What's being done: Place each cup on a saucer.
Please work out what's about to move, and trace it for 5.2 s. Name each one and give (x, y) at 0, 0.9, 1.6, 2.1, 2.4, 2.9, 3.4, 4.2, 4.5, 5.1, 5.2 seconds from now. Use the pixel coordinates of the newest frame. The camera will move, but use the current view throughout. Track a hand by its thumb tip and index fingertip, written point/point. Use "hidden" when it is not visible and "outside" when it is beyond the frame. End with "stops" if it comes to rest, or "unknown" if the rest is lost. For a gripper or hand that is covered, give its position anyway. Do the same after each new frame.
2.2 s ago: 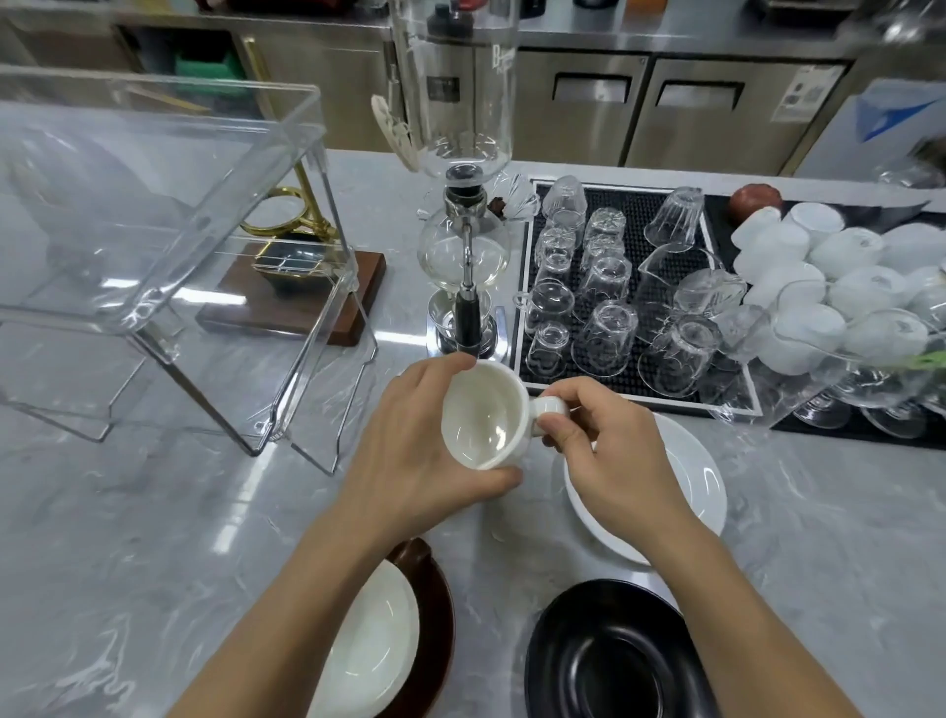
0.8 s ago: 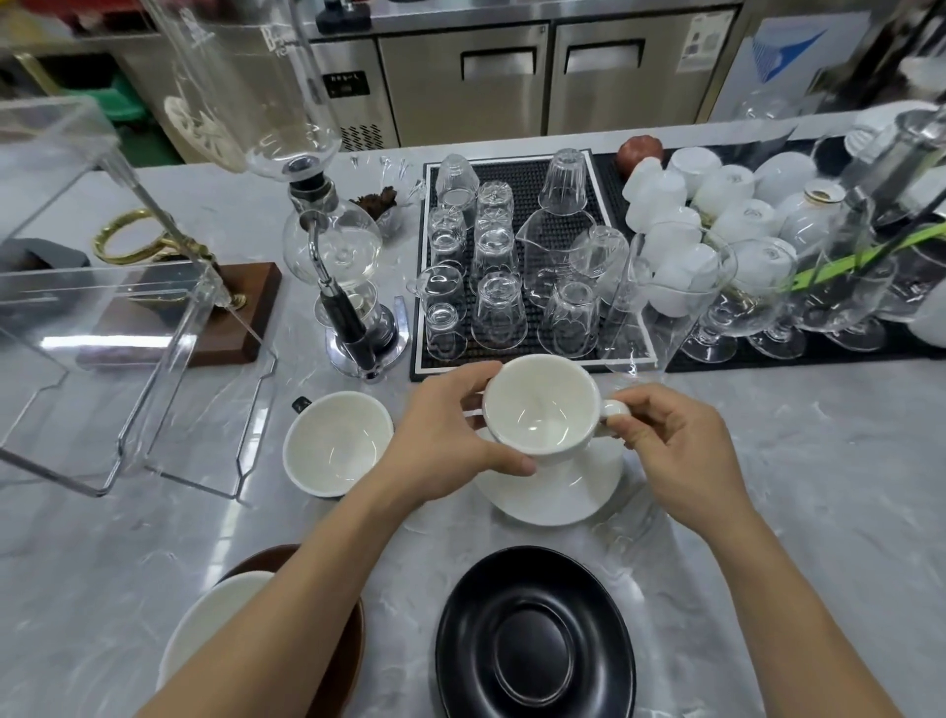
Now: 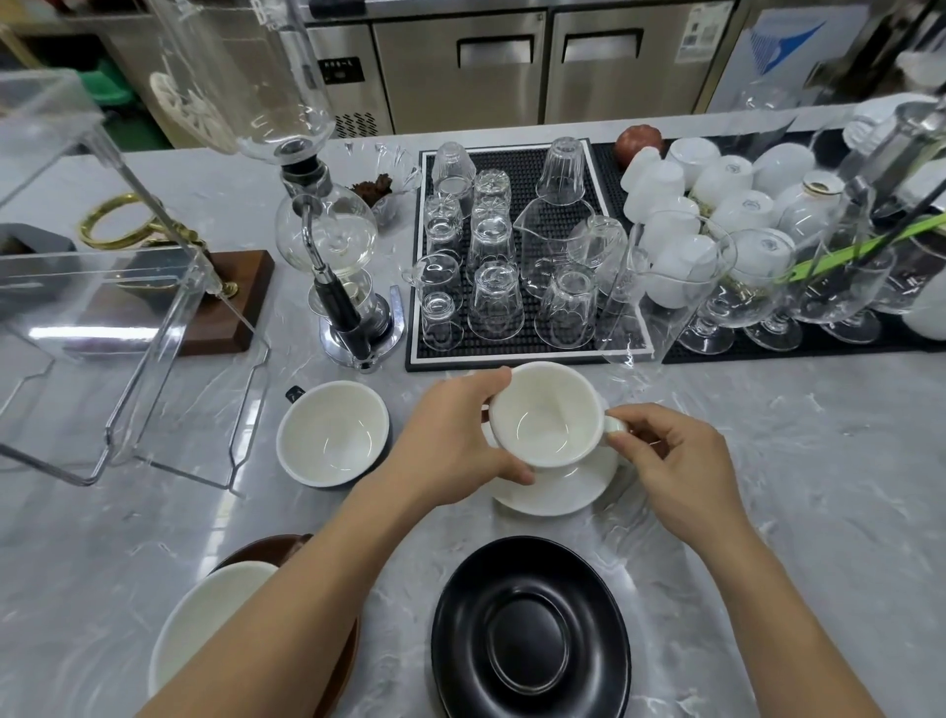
black cup with white interior: (334, 434) (334, 434) (334, 434) (334, 434) (334, 434) (329, 435) (343, 454) (508, 614) (523, 643) (527, 652) (528, 657)
left hand: (534, 484)/(512, 383) (427, 478)/(392, 378) (276, 463)/(269, 406) (249, 402)/(289, 414) (249, 393)/(305, 399) (242, 394)/(301, 403) (231, 398)/(314, 412) (376, 567)/(462, 561) (401, 603)/(475, 588) (447, 599)/(485, 601) (449, 614)/(486, 620)
right hand: (605, 435)/(599, 418) (557, 460)/(567, 423) (375, 464)/(388, 413) (394, 414)/(378, 415) (382, 416)/(364, 412) (370, 419)/(351, 411) (400, 440)/(378, 427) (661, 575)/(573, 569) (671, 605)/(583, 592) (641, 623)/(575, 616) (618, 633)/(568, 621)

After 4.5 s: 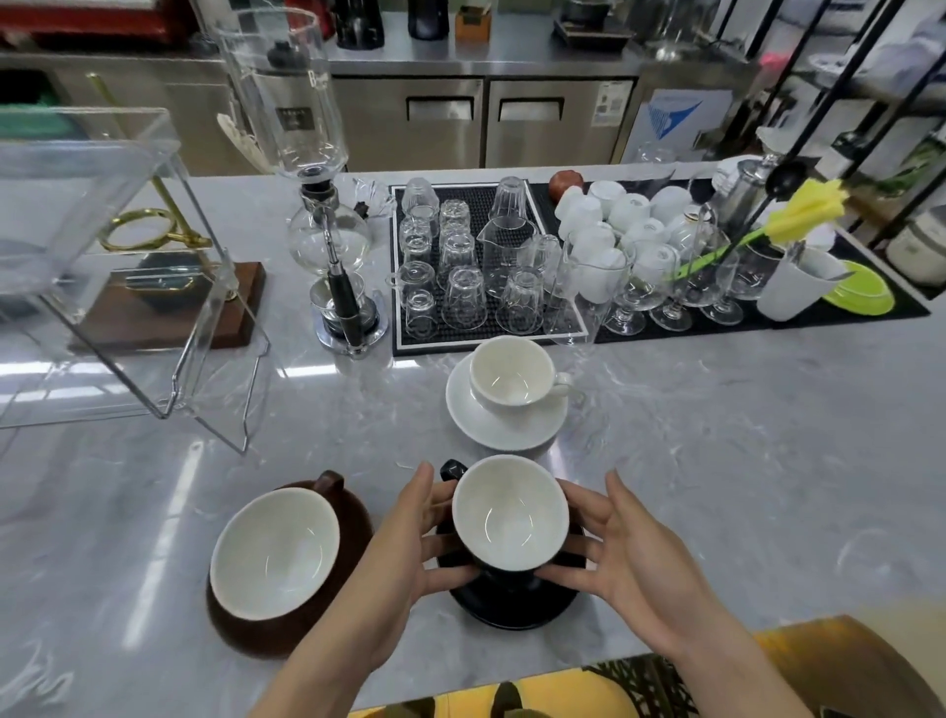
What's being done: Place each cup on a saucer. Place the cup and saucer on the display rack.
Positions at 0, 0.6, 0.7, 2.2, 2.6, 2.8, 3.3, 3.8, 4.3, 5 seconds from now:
black cup with white interior: (510, 514) (512, 528) (513, 530) (516, 531) (516, 531) (516, 532) (512, 529) (520, 494) (470, 497) (222, 536)
black saucer: (513, 560) (513, 560) (513, 560) (513, 560) (513, 560) (510, 550) (510, 546) (514, 509) (466, 508) (252, 539)
left hand: (429, 467)/(472, 482) (452, 491)/(478, 497) (453, 506)/(481, 507) (453, 527)/(448, 512) (470, 535)/(440, 525) (475, 539)/(446, 554) (474, 538)/(445, 559) (483, 516)/(448, 535) (427, 541)/(387, 561) (123, 605)/(109, 633)
right hand: (608, 475)/(549, 481) (590, 492)/(545, 495) (575, 500)/(540, 497) (579, 513)/(579, 494) (562, 521)/(565, 514) (561, 524)/(561, 534) (552, 517)/(569, 531) (564, 474)/(575, 483) (515, 466)/(524, 462) (291, 506)/(332, 486)

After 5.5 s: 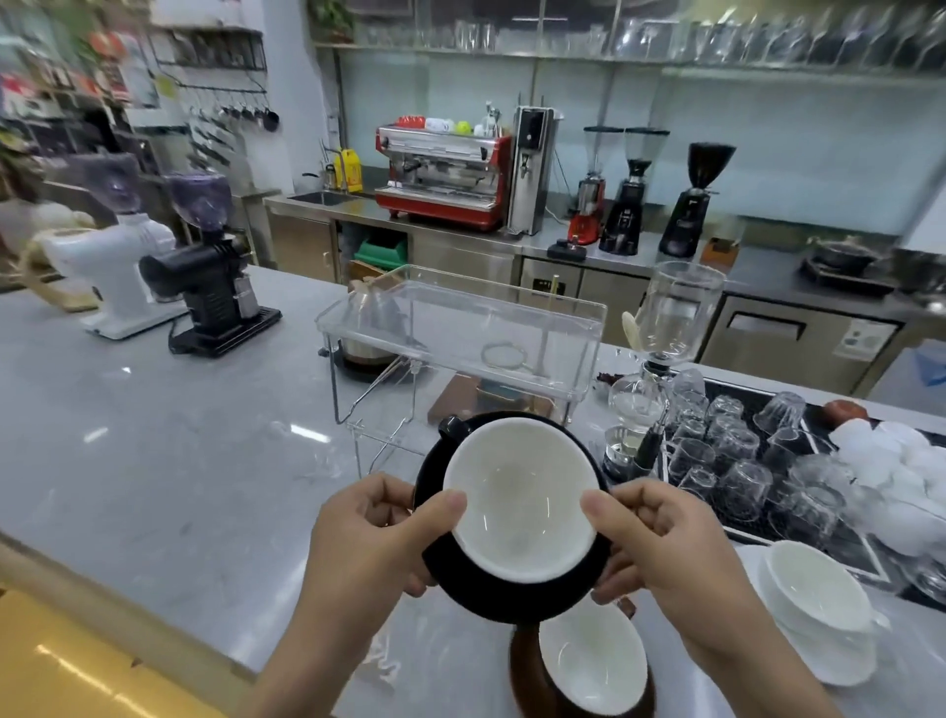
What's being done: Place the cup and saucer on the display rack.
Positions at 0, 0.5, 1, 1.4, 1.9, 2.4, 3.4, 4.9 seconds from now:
black cup with white interior: (520, 500) (460, 284) (458, 237) (448, 257) (444, 271) (441, 271) stops
black saucer: (511, 520) (457, 317) (458, 268) (449, 286) (443, 298) stops
left hand: (458, 508)/(430, 513) (399, 279)/(377, 320) (416, 227)/(393, 273) (408, 251)/(388, 285) (406, 266)/(390, 288) (402, 264)/(387, 286) (396, 258)/(376, 283) (431, 220)/(450, 297)
right hand: (580, 506)/(586, 512) (515, 274)/(528, 316) (494, 222)/(507, 263) (479, 245)/(499, 278) (477, 263)/(492, 294) (471, 259)/(489, 288) (465, 262)/(482, 299) (538, 247)/(542, 285)

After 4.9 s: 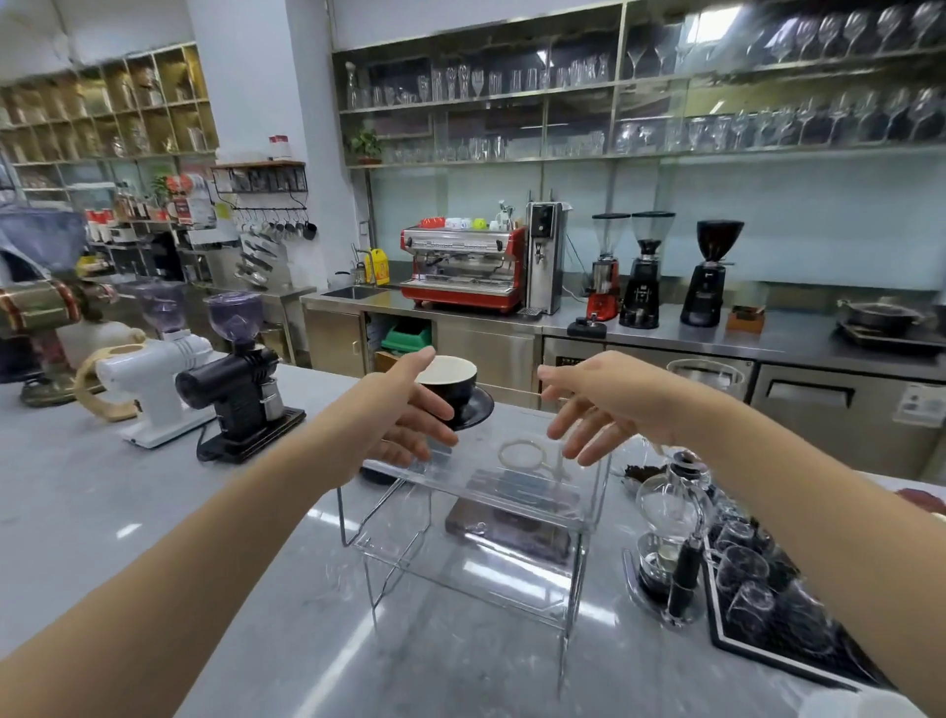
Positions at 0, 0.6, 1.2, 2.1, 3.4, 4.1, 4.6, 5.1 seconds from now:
brown cup with white interior: hidden outside outside outside outside outside (403, 679) (409, 524)
brown saucer: hidden outside outside outside outside outside outside (395, 567)
left hand: (428, 351)/(450, 422) (463, 494)/(511, 570) outside outside outside outside (344, 688)/(352, 656) (343, 539)/(359, 510)
right hand: (535, 369)/(545, 401) (672, 524)/(656, 531) outside outside outside outside (457, 682)/(469, 651) (468, 523)/(483, 492)

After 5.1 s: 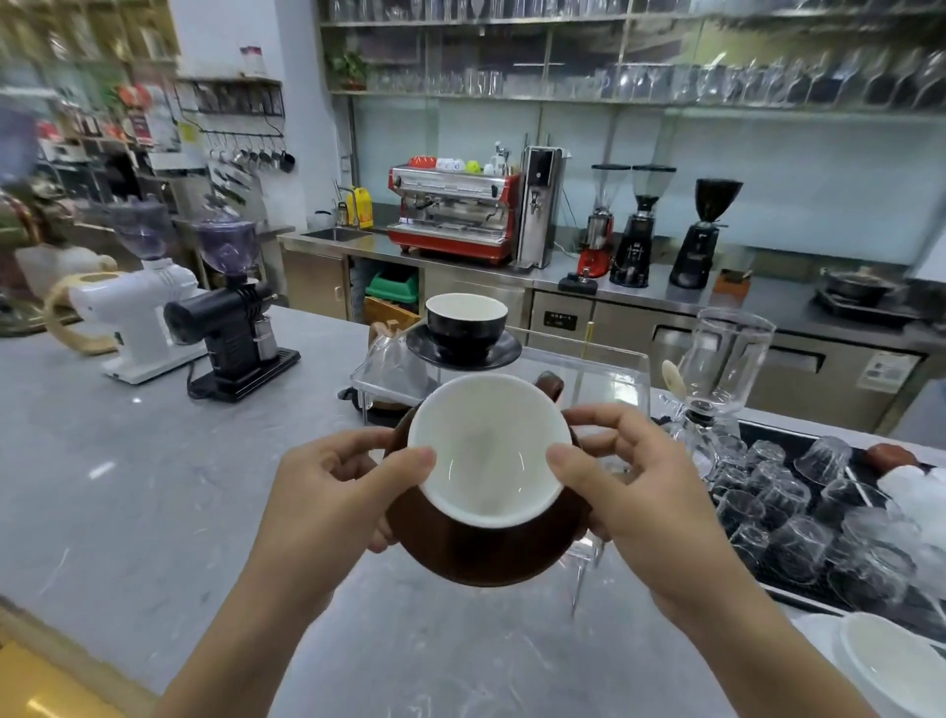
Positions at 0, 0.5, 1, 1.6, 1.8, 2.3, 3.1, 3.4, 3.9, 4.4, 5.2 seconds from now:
brown cup with white interior: (489, 452) (561, 338) (576, 355) (576, 361) (577, 363) (576, 366) (583, 372) stops
brown saucer: (486, 491) (554, 377) (565, 391) (565, 397) (567, 398) (565, 399) (562, 390) stops
left hand: (424, 464)/(420, 439) (515, 337)/(503, 365) (536, 359)/(510, 389) (543, 358)/(507, 392) (544, 356)/(509, 396) (543, 347)/(509, 392) (557, 320)/(527, 323) (569, 302)/(545, 283) (596, 339)/(571, 254) (681, 393)/(658, 295) (870, 611)/(853, 505)
right hand: (543, 453)/(557, 423) (605, 330)/(611, 312) (611, 349)/(608, 335) (610, 353)/(606, 358) (612, 356)/(611, 363) (610, 351)/(611, 369) (631, 317)/(641, 301) (624, 304)/(636, 248) (621, 336)/(655, 237) (719, 401)/(761, 296) outside

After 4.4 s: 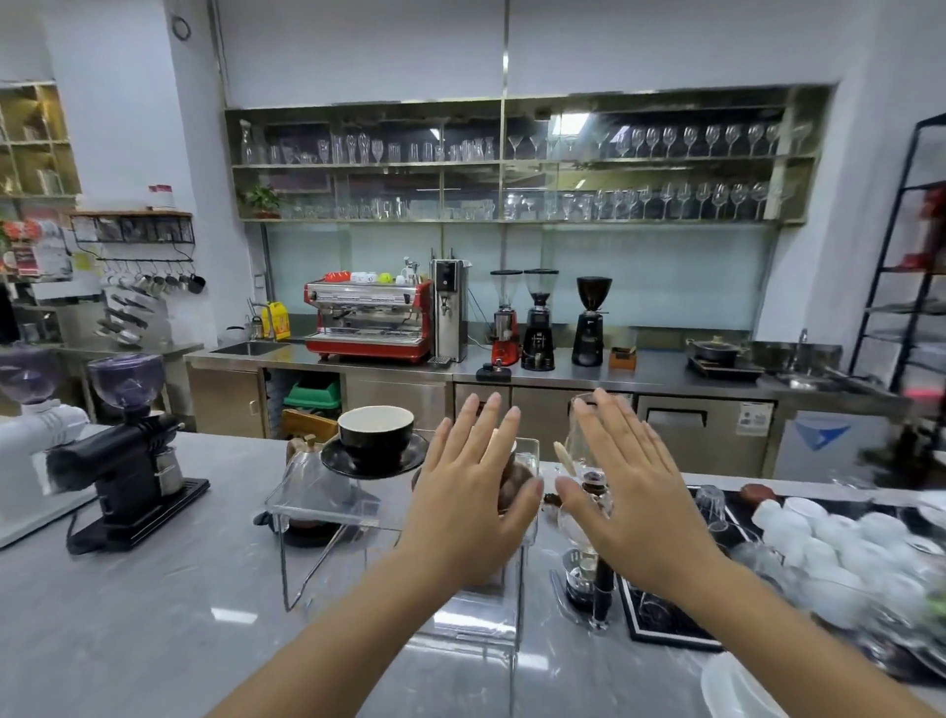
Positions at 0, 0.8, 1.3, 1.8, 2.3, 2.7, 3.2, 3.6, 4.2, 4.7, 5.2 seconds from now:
white cup: (763, 688) (763, 688) (763, 688) (763, 688) (763, 688) (763, 688) (777, 699) (774, 702) (768, 712) outside outside
white saucer: (739, 696) (739, 696) (739, 696) (739, 696) (739, 696) (739, 696) outside outside outside outside outside
left hand: (540, 473)/(517, 398) (711, 629)/(688, 542) outside/(694, 667) outside/(715, 667) (749, 696)/(697, 641) (758, 674)/(717, 652) (755, 683)/(722, 703) (746, 693)/(719, 705) (744, 706)/(718, 714) outside outside
right hand: (566, 476)/(582, 393) (790, 667)/(814, 575) outside outside outside/(873, 694) (834, 703)/(843, 713) (818, 694)/outside (815, 697)/outside (810, 716)/outside outside outside

